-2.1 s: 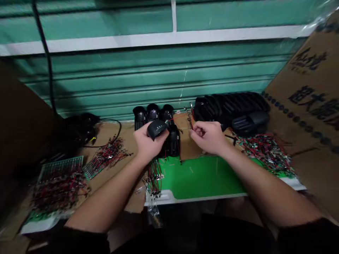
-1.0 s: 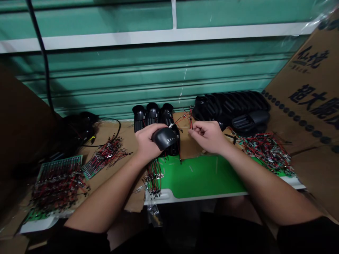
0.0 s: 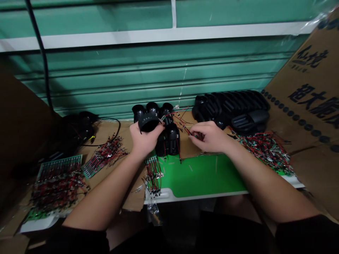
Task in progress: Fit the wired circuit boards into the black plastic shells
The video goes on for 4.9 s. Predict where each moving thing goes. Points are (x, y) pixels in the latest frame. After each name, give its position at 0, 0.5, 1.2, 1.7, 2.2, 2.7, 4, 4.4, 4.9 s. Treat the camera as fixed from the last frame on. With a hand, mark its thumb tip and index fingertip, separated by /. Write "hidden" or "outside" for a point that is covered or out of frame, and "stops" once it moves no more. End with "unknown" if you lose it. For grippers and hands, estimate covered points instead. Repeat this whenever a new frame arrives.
black plastic shell: (149, 123) (148, 124) (168, 136) (170, 135) (175, 137) (177, 136) stops
bunch of wired circuit boards: (189, 131) (196, 139) hidden hidden hidden hidden hidden hidden hidden
small circuit board with red and black wires: (163, 121) (167, 122) (184, 143) (184, 137) (182, 132) (180, 131) (180, 132) stops
left hand: (164, 124)/(160, 124) (166, 122)/(162, 124) (186, 146)/(179, 143) (176, 128)/(175, 131) (174, 128)/(174, 131) (176, 131)/(173, 132) (178, 132)/(173, 132) (178, 135)/(174, 132) (175, 134)/(173, 132)
right hand: (192, 137)/(195, 140) (203, 149)/(211, 148) (183, 141)/(187, 147) (184, 138)/(184, 136) (181, 136)/(184, 132) (179, 133)/(184, 134) (177, 134)/(185, 134) (178, 134)/(187, 134) (178, 136)/(183, 135)

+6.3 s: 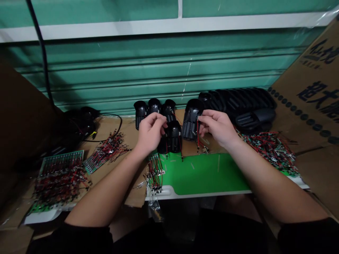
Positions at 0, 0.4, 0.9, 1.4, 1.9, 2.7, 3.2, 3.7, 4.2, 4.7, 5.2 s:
black plastic shell: (192, 119) (176, 133) (174, 136) stops
black plastic shell: hidden hidden hidden (205, 107) (201, 108) (199, 111) (201, 113) (204, 113) (193, 112) (166, 119) (165, 119)
small circuit board with red and black wires: (198, 119) (181, 131) (179, 132) (179, 132) (179, 132) (179, 132) (179, 132) (179, 132) (179, 132) hidden hidden
left hand: (165, 118)/(165, 123) (165, 123)/(165, 125) (166, 127)/(163, 131) (168, 126)/(162, 130) (168, 127)/(163, 132) (169, 127)/(165, 133) (169, 127)/(164, 133) (169, 127)/(164, 133) (176, 122)/(171, 122) (175, 116)/(172, 126) (173, 116)/(168, 124)
right hand: (195, 119)/(198, 121) (177, 130)/(179, 129) (182, 127)/(184, 125) (205, 119)/(209, 121) (203, 120)/(206, 120) (200, 121)/(207, 119) (204, 117)/(208, 110) (206, 119)/(210, 112) (200, 114)/(203, 110) (199, 137)/(204, 139) (204, 150)/(206, 149)

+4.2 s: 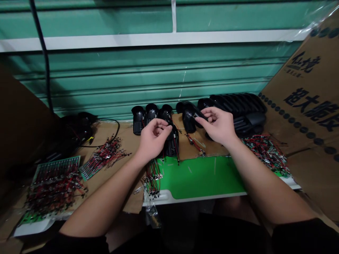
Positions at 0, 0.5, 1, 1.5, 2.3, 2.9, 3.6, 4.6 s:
black plastic shell: (190, 116) (164, 124) (162, 124) (162, 124) (163, 125) (161, 132) (173, 139) (175, 141)
small circuit board with red and black wires: hidden hidden (197, 147) (200, 137) (201, 132) (195, 129) (192, 135) (193, 139)
left hand: (173, 127)/(168, 126) (172, 121)/(169, 130) (169, 121)/(166, 129) (169, 121)/(166, 128) (171, 123)/(166, 130) (166, 133)/(169, 134) (193, 154)/(192, 138) (195, 157)/(193, 147)
right hand: (196, 118)/(199, 115) (196, 140)/(200, 143) (201, 153)/(203, 153) (206, 146)/(213, 144) (210, 140)/(213, 139) (204, 131)/(204, 132) (202, 133)/(205, 135) (202, 138)/(202, 140)

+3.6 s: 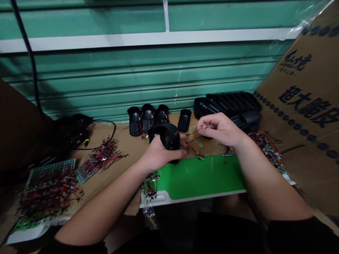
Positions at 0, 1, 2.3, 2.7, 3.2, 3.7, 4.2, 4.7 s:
black plastic shell: (168, 140) (170, 141) (161, 136) (159, 134) (166, 134) (173, 136) (175, 138) (176, 137)
small circuit board with red and black wires: (188, 135) (189, 139) (177, 134) (178, 137) (183, 134) (179, 132) stops
left hand: (189, 154)/(188, 138) (191, 157)/(189, 147) (178, 133)/(172, 134) (180, 136)/(173, 135) (172, 126)/(172, 130) (179, 133)/(176, 131) (180, 136)/(178, 132) (180, 137)/(178, 134)
right hand: (197, 133)/(200, 134) (199, 138)/(199, 140) (180, 138)/(179, 131) (177, 138)/(178, 136) (182, 136)/(183, 133) (177, 135)/(181, 133) stops

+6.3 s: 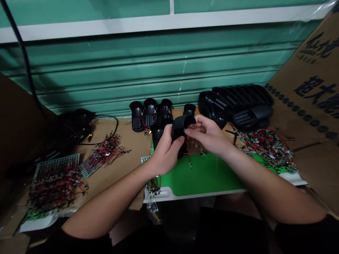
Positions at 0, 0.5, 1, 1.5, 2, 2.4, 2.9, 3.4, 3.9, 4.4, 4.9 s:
black plastic shell: (182, 134) (179, 139) (178, 139) (179, 140) (180, 141) (176, 129) (117, 113) (125, 119) stops
bunch of wired circuit boards: hidden hidden hidden hidden hidden hidden (195, 142) (195, 142) (195, 142) (197, 141) (199, 132)
small circuit board with red and black wires: (185, 131) (183, 135) (183, 136) (184, 137) (184, 137) (183, 125) (122, 111) hidden hidden hidden hidden
left hand: (183, 136)/(183, 129) (181, 132)/(178, 127) (181, 133)/(178, 128) (182, 134)/(180, 130) (183, 134)/(181, 131) (175, 124)/(171, 129) (112, 114)/(110, 117) (127, 118)/(121, 124) (128, 117)/(117, 118) (156, 119)/(155, 122) (175, 136)/(173, 138)
right hand: (180, 134)/(190, 128) (179, 139)/(184, 133) (179, 141)/(185, 141) (180, 143)/(184, 141) (179, 140)/(188, 143) (184, 126)/(185, 128) (192, 123)/(190, 122) (196, 122)/(194, 116) (188, 129)/(187, 114) (200, 154)/(208, 153) (203, 141)/(209, 138)

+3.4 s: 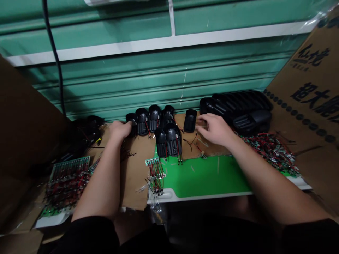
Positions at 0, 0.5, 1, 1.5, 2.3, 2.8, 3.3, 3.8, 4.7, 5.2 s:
bunch of wired circuit boards: (197, 145) (197, 145) (198, 144) (200, 135) (179, 131) (186, 127) (186, 128) (187, 131) (190, 134) (197, 138)
left hand: (133, 123)/(128, 129) (134, 122)/(124, 123) (160, 124)/(159, 127) (177, 140)/(176, 142) (189, 137)/(181, 135) (187, 136)/(184, 140) (186, 138)/(183, 140) (184, 136)/(183, 139) (177, 136)/(173, 137) (181, 136)/(176, 138)
right hand: (197, 127)/(196, 121) (190, 133)/(189, 119) (202, 157)/(210, 156) (203, 144)/(209, 141) (182, 138)/(184, 135) (182, 136)/(185, 132) (183, 135)/(185, 135) (183, 136)/(187, 138) (182, 142)/(188, 144) (189, 148)/(196, 149)

